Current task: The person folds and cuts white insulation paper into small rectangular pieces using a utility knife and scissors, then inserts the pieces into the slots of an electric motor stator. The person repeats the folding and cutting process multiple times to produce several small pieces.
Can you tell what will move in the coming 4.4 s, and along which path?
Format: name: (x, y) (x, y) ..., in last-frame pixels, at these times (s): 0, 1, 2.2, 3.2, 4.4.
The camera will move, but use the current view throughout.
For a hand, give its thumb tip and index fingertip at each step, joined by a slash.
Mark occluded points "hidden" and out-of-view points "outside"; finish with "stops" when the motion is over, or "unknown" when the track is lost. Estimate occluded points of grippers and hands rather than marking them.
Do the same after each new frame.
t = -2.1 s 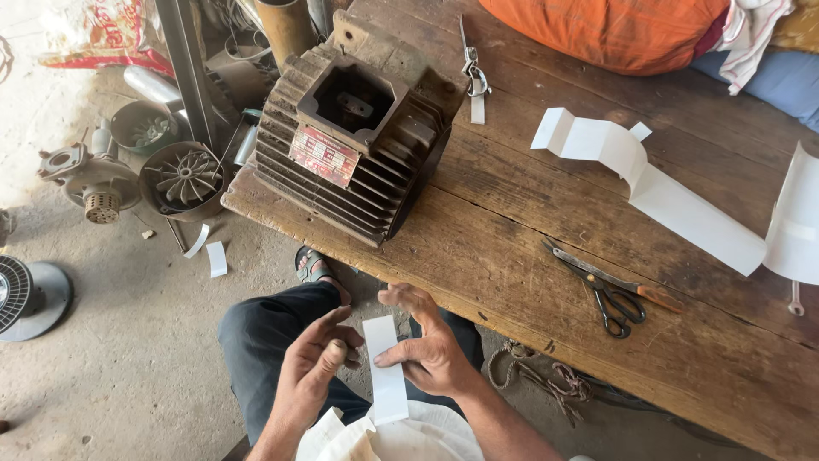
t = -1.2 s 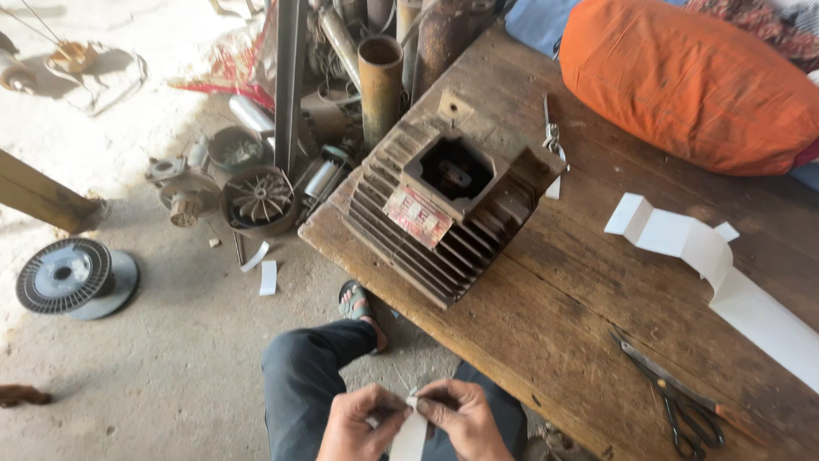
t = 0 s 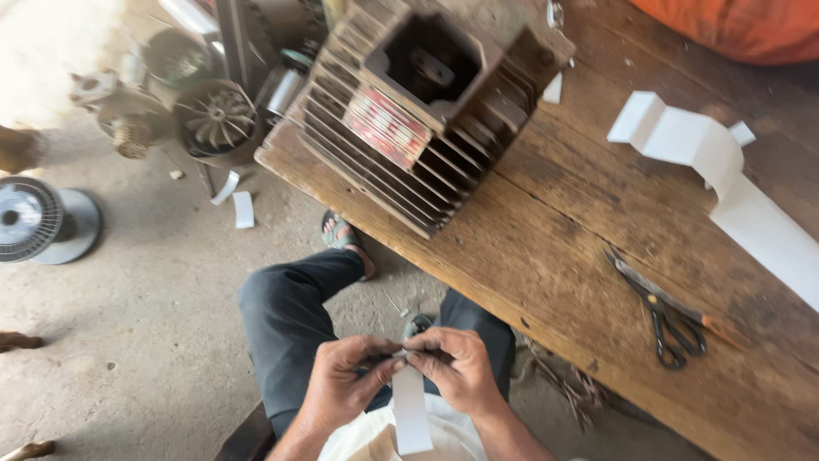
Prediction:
white paper strip: (411, 408) (416, 333) (416, 332) (335, 331) (372, 277)
left hand: (401, 365)/(398, 352) (389, 359)/(382, 357) (398, 362)/(385, 368) (371, 338)/(375, 336) (325, 325)/(325, 316)
right hand: (412, 358)/(409, 349) (409, 342)/(412, 336) (405, 344)/(407, 342) (401, 369)/(404, 340) (458, 237)/(461, 235)

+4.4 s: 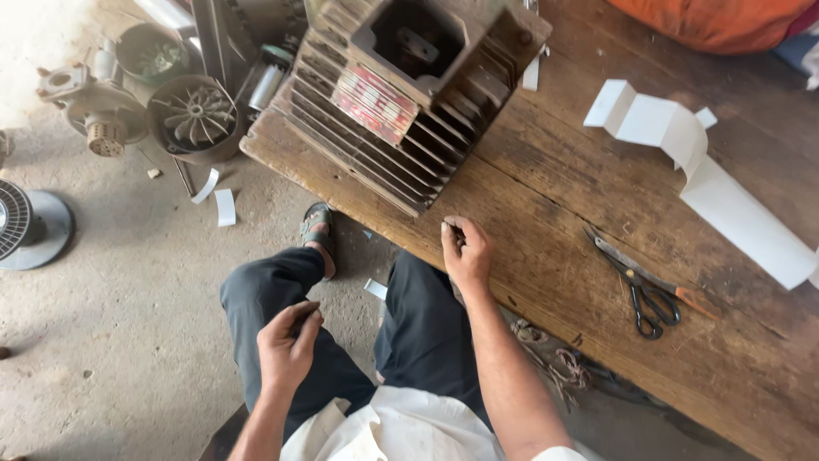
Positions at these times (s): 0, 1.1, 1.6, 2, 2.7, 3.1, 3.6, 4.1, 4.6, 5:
white paper strip: (376, 289) (376, 289) (328, 263) (316, 268) (219, 298) (217, 298) (382, 337) (342, 328) (357, 313) (382, 167)
finned electric motor stator housing: (403, 90) (403, 90) (403, 90) (403, 90) (403, 90) (403, 90) (403, 90) (403, 90) (403, 90) (447, 74)
left hand: (316, 314)/(316, 305) (286, 285)/(284, 282) (314, 269)/(305, 255) (288, 269)/(293, 261) (205, 315)/(204, 305) (200, 298)/(186, 282) (415, 339)/(419, 329) (402, 349)/(406, 331) (407, 318)/(406, 307) (417, 112)/(403, 78)
right hand: (445, 225)/(448, 223) (250, 175)/(250, 158) (305, 213)/(312, 194) (308, 226)/(316, 210) (424, 247)/(384, 219) (492, 324)/(494, 282) (445, 295)/(430, 277) (415, 359)/(411, 342) (417, 337)/(409, 298) (433, 177)/(438, 165)

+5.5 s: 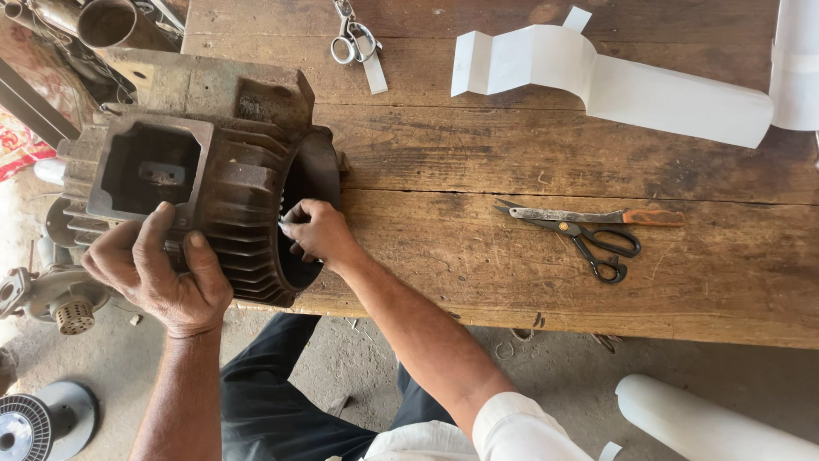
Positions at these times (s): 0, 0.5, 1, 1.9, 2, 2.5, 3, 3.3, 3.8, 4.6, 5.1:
white paper strip: (576, 20) (576, 20) (576, 20) (576, 20) (576, 20) (576, 20) (576, 20) (576, 20) (576, 20) (576, 20) outside
long creased white paper band: (595, 83) (595, 83) (595, 83) (595, 83) (595, 83) (595, 83) (595, 83) (595, 83) (595, 83) (605, 58) (609, 39)
left hand: (190, 236)/(170, 213) (189, 238)/(169, 212) (187, 236)/(165, 215) (54, 234)/(64, 226) (83, 223)/(93, 217) (159, 203)/(169, 200) (164, 212)/(174, 208) (165, 214)/(176, 210) (163, 238)/(168, 227) unknown
right hand: (280, 228)/(285, 226) (274, 229)/(272, 215) (288, 237)/(297, 237) (301, 250)/(302, 237) (300, 243)/(300, 237) (300, 229)/(312, 234) (287, 230)/(307, 242) (279, 245)/(313, 244) (296, 231)/(314, 233) (534, 113)/(569, 68) (535, 86)/(584, 31)

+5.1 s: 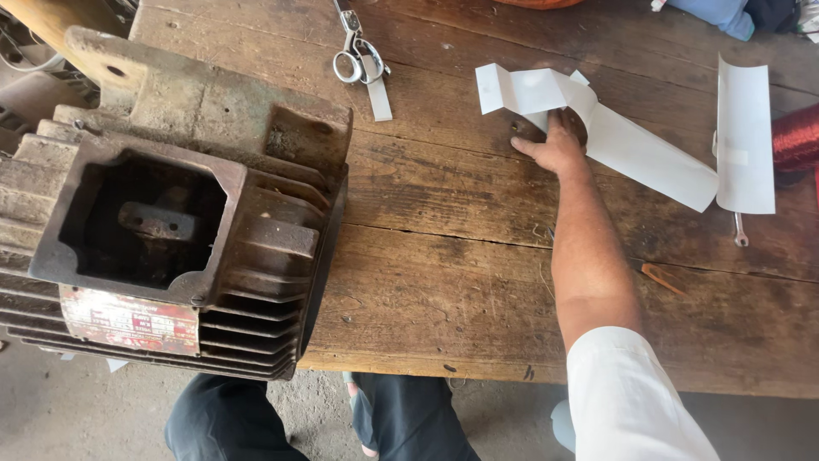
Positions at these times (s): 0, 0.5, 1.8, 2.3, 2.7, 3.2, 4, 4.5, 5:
white paper strip: hidden (436, 246) (295, 428) (315, 438) (314, 454) outside outside outside outside
white paper strip: (577, 81) (475, 228) (452, 239) stops
black-handled scissors: (557, 291) (557, 291) (576, 280) (466, 233) (452, 234) (459, 257) stops
long creased white paper band: (594, 123) (601, 145) stops
right hand: (511, 141)/(556, 100) (449, 262)/(456, 246) (556, 265)/(577, 247) (448, 226)/(454, 210) (441, 225)/(451, 207) (345, 440)/(340, 434) outside outside outside

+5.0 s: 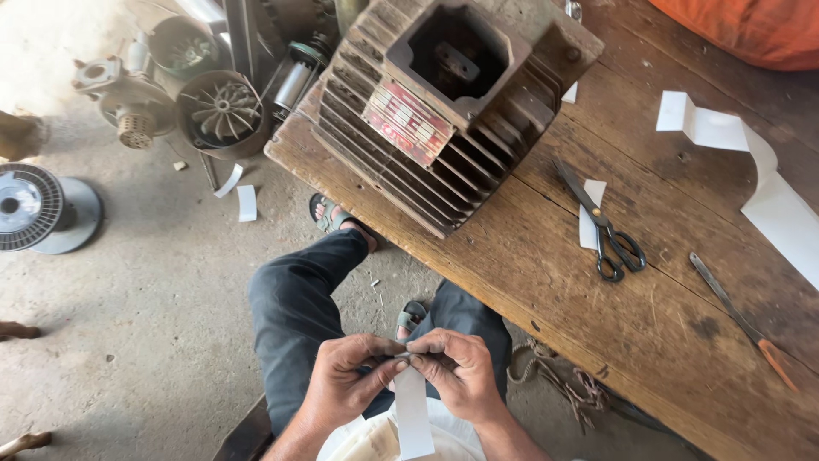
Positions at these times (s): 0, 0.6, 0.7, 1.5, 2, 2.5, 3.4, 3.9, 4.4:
white paper strip: (412, 410) (403, 407) (403, 406) (394, 404) (393, 399) (378, 357) (393, 376) stops
left hand: (402, 365)/(400, 355) (400, 372)/(396, 367) (400, 366)/(394, 362) (399, 388)/(394, 386) (398, 390)/(387, 387) (376, 363)/(373, 354) (386, 337)/(386, 313) (383, 334)/(384, 336) (381, 334)/(385, 324)
right hand: (414, 359)/(412, 351) (411, 363)/(413, 357) (407, 358)/(411, 351) (400, 391)/(403, 384) (407, 378)/(403, 374) (430, 325)/(430, 323) (399, 340)/(390, 323) (406, 340)/(399, 323) (403, 346)/(398, 326)

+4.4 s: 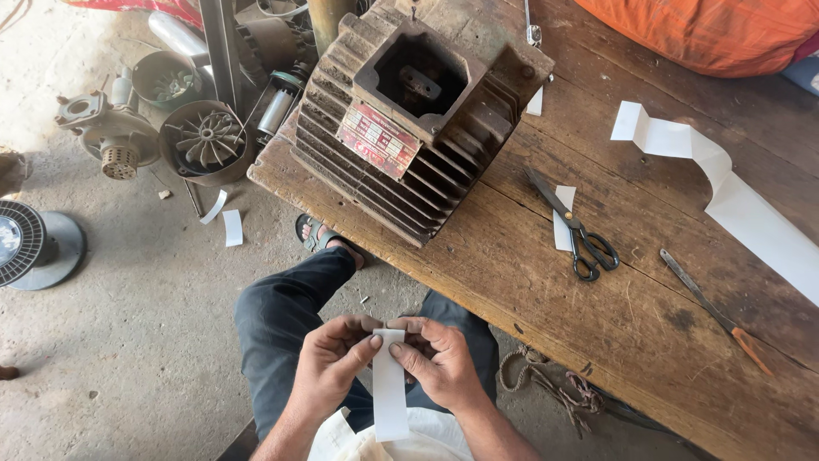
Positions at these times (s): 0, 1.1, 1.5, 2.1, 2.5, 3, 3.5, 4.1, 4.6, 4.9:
white paper strip: (389, 384) (395, 409) (396, 413) (374, 364) (371, 419) (389, 391) (378, 380) (404, 368) (380, 346) (434, 257)
left hand: (372, 340)/(376, 329) (389, 366)/(387, 356) (393, 364)/(386, 363) (358, 340)/(353, 340) (393, 388)/(387, 386) (392, 387)/(375, 385) (388, 360)/(377, 366) (381, 369)/(380, 359) (363, 332)/(369, 330) (353, 182)/(338, 172)
right hand: (394, 349)/(389, 331) (399, 357)/(398, 351) (399, 358)/(395, 350) (413, 329)/(410, 329) (400, 391)/(400, 383) (395, 379)/(397, 368) (420, 338)/(422, 338) (406, 365)/(407, 354) (391, 366)/(397, 330) (426, 272)/(434, 254)

